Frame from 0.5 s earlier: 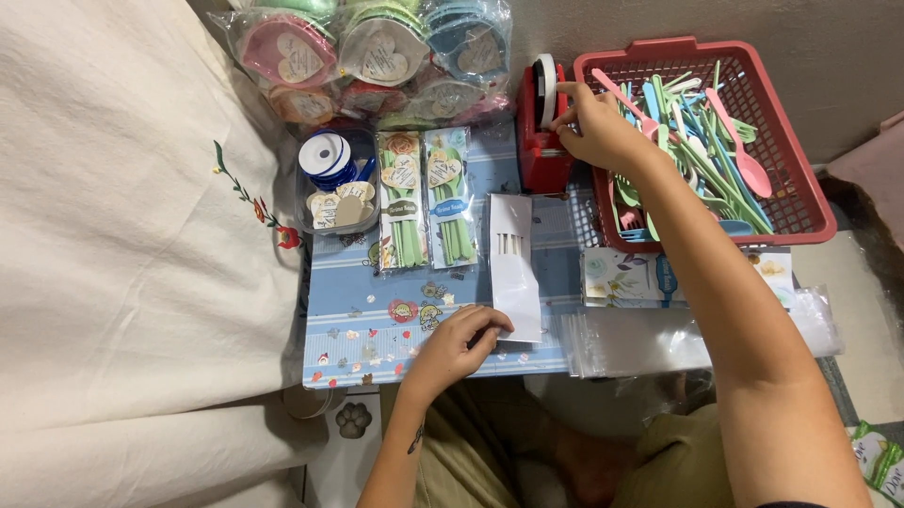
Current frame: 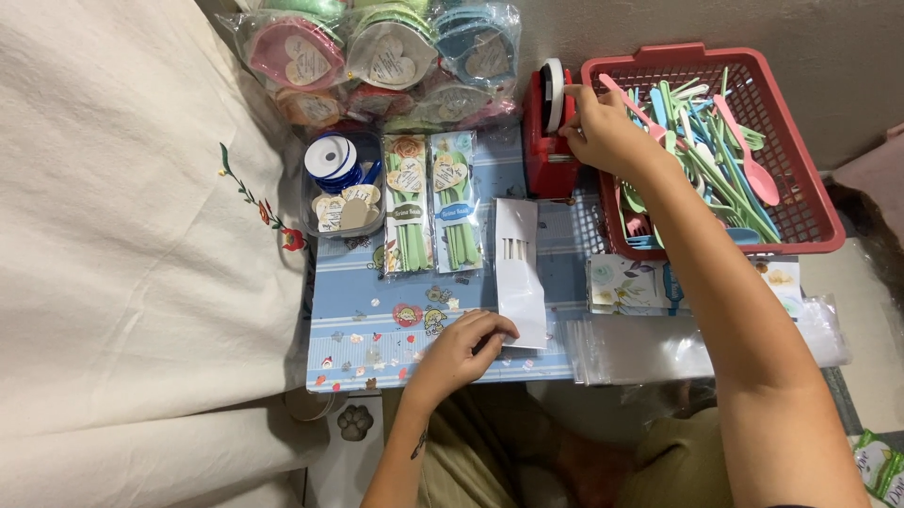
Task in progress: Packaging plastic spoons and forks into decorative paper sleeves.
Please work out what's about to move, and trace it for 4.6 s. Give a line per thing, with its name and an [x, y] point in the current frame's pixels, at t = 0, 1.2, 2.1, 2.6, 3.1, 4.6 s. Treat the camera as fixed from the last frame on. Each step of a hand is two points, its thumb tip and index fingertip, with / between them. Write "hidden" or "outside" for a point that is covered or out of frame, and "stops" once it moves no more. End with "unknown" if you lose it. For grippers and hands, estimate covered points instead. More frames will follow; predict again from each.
right hand: [570, 132]/[566, 91] [563, 86]/[559, 56] [584, 83]/[560, 66] [559, 125]/[559, 60] [569, 106]/[570, 95] [577, 115]/[576, 116]

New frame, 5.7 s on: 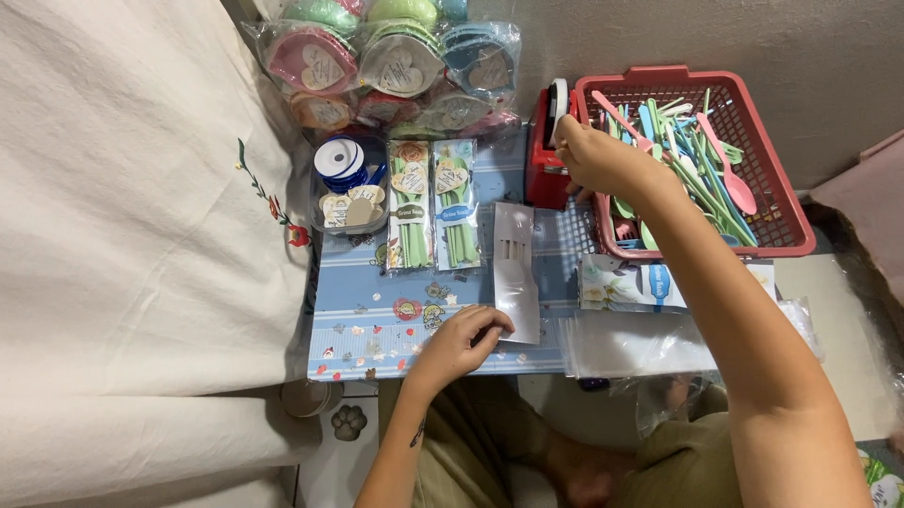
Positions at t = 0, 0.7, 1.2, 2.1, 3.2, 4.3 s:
right hand: [562, 159]/[561, 150] [561, 162]/[564, 151] [561, 184]/[566, 176] [561, 192]/[572, 186] [560, 191]/[567, 187] [582, 187]/[580, 182]

